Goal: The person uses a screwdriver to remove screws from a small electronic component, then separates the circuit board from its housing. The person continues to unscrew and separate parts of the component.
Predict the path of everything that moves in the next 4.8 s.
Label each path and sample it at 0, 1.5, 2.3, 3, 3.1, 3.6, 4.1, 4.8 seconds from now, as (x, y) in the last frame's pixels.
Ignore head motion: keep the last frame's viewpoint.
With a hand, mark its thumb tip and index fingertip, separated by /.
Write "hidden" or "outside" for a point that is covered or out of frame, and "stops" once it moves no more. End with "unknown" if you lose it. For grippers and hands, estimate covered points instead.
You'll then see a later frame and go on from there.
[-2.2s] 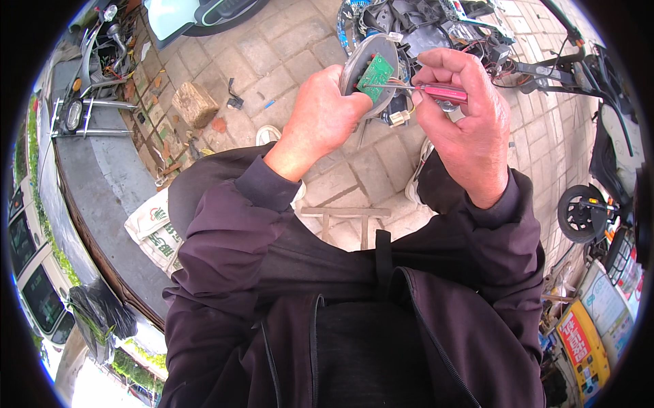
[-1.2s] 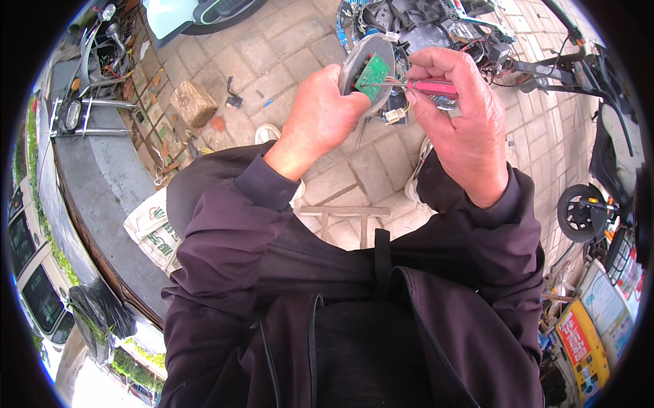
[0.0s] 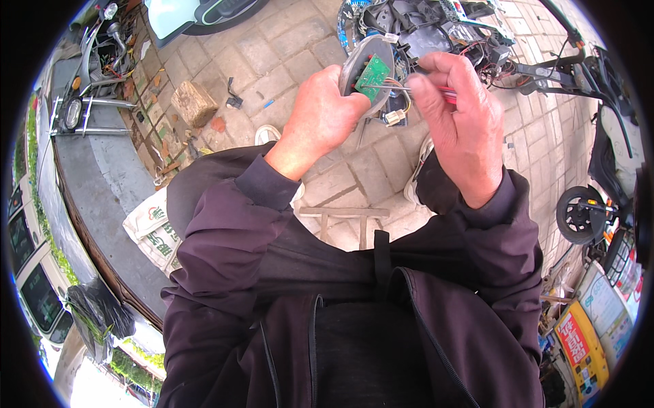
gray oval housing with green circuit board: (368, 73) (376, 74) (382, 76) (383, 81) (382, 81) (380, 70) (374, 66) (369, 66)
red-handled screwdriver: (439, 94) (418, 110) hidden hidden hidden (453, 81) (435, 78) (444, 80)
left hand: (358, 98)/(358, 91) (362, 104)/(356, 99) (380, 115)/(372, 97) (378, 110)/(365, 103) (378, 111)/(365, 104) (371, 95)/(362, 88) (372, 95)/(358, 88) (360, 95)/(358, 80)
right hand: (413, 96)/(421, 61) (393, 103)/(398, 103) (388, 113)/(387, 111) (386, 106)/(394, 105) (387, 106)/(393, 106) (444, 73)/(450, 74) (449, 67)/(447, 71) (429, 78)/(440, 73)

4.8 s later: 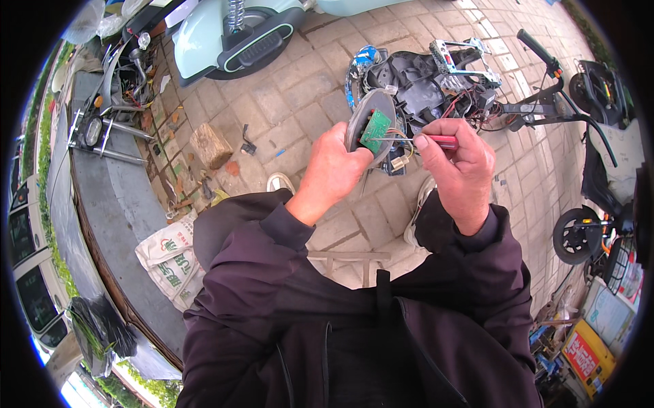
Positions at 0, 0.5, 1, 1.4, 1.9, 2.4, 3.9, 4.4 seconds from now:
red-handled screwdriver: (431, 140) (422, 141) (414, 142) (416, 135) (420, 136) (423, 137) (419, 139) (425, 141)
right hand: (419, 139)/(428, 134) (413, 154)/(419, 146) (413, 147)/(419, 137) (407, 142)/(417, 133) (411, 142)/(415, 125) (417, 143)/(420, 123) (412, 143)/(416, 118) (411, 145)/(419, 119)

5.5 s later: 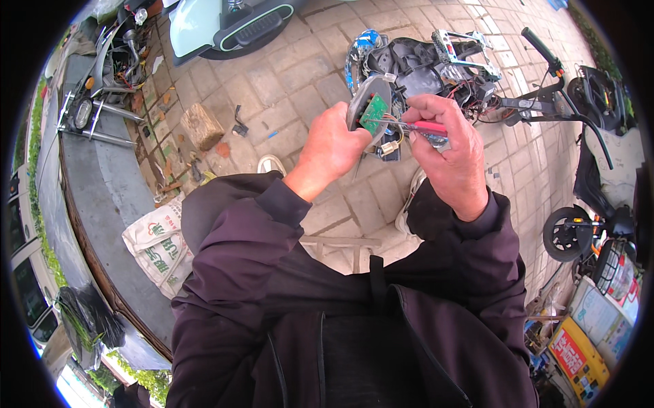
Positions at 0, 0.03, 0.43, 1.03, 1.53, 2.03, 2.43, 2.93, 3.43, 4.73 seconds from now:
red-handled screwdriver: (418, 126) (418, 127) (412, 143) (413, 129) (412, 126) (415, 126) (414, 126) (417, 128) (431, 127) (387, 146)
left hand: (362, 131)/(354, 127) (362, 131)/(355, 127) (363, 131)/(356, 127) (363, 132)/(354, 126) (361, 132)/(351, 127) (358, 133)/(352, 124) (361, 132)/(351, 127) (361, 131)/(351, 126) (363, 131)/(352, 127) (378, 150)/(365, 148)
right hand: (419, 134)/(414, 105) (419, 135)/(414, 107) (414, 145)/(401, 126) (407, 134)/(406, 121) (408, 131)/(414, 111) (410, 130)/(413, 107) (409, 131)/(411, 107) (409, 131)/(419, 107) (425, 127)/(426, 116) (386, 141)/(383, 139)

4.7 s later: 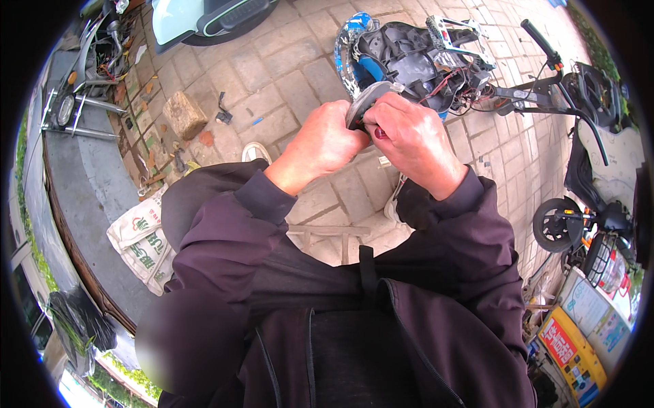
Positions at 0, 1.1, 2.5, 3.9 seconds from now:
gray oval housing with green circuit board: (368, 102) (367, 93) (358, 90) (367, 86)
red-handled screwdriver: (379, 133) (425, 109) (411, 108) hidden
left hand: (369, 136)/(355, 134) (353, 119)/(344, 113) (349, 114)/(337, 111) (352, 119)/(347, 102)
right hand: (378, 127)/(375, 124) (410, 98)/(414, 95) (407, 111)/(415, 97) (370, 100)/(366, 113)

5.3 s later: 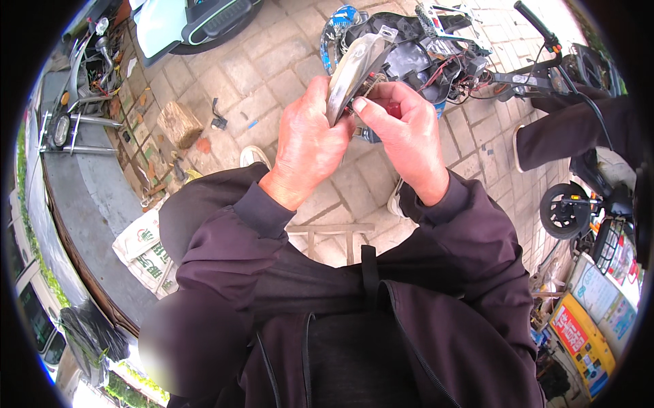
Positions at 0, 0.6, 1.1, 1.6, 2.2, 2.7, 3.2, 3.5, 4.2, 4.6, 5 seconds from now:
gray oval housing with green circuit board: (356, 75) (361, 78) (366, 83) (362, 80) (363, 73) (368, 77) (368, 74) (364, 75) (370, 80) (372, 83) (368, 79)
red-handled screwdriver: (391, 108) (392, 117) hidden hidden hidden (397, 121) (400, 118) (403, 116) stops
left hand: (350, 116)/(337, 92) (350, 114)/(347, 80) (341, 114)/(347, 80) (344, 113)/(346, 85) (344, 115)/(345, 88) (339, 108)/(342, 74) (338, 108)/(342, 76) (340, 109)/(340, 78) (337, 110)/(344, 81) (335, 107)/(344, 81) (339, 110)/(344, 86)
right hand: (358, 102)/(362, 96) (356, 110)/(368, 94) (365, 100)/(370, 98) (369, 98)/(370, 99) (376, 86)/(365, 97) (382, 91)/(365, 96) (375, 89)/(360, 91) (377, 86)/(365, 99) (403, 72)/(370, 92) (403, 87)/(375, 91) (399, 84)/(373, 92)

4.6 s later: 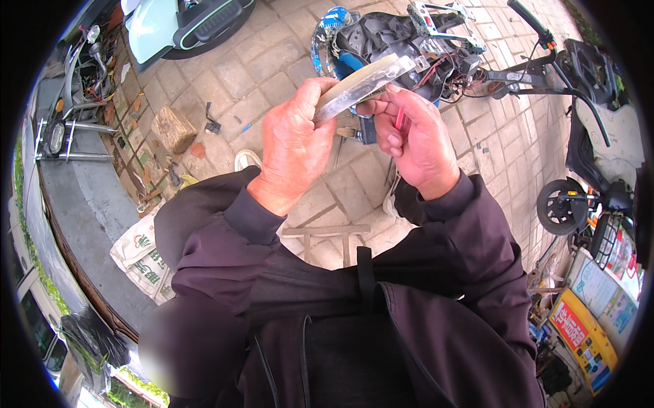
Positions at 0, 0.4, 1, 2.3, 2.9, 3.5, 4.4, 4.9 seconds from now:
gray oval housing with green circuit board: (363, 86) (359, 82) (360, 83) (362, 85) (362, 87) (354, 75) (351, 90) (351, 92)
red-handled screwdriver: (400, 116) (399, 116) (398, 115) (395, 118) (399, 117) (401, 113) (411, 105) (409, 105)
left hand: (327, 111)/(335, 84) (330, 114)/(335, 90) (335, 112)/(336, 90) (325, 104)/(335, 82) (325, 105)/(334, 79) (335, 109)/(330, 95) (349, 115)/(345, 110) (349, 117)/(347, 113)
right hand: (395, 89)/(367, 94) (391, 87)/(364, 95) (392, 75)/(362, 96) (399, 81)/(361, 94) (400, 87)/(366, 96) (394, 86)/(368, 95) (393, 101)/(409, 89) (393, 102)/(408, 91)

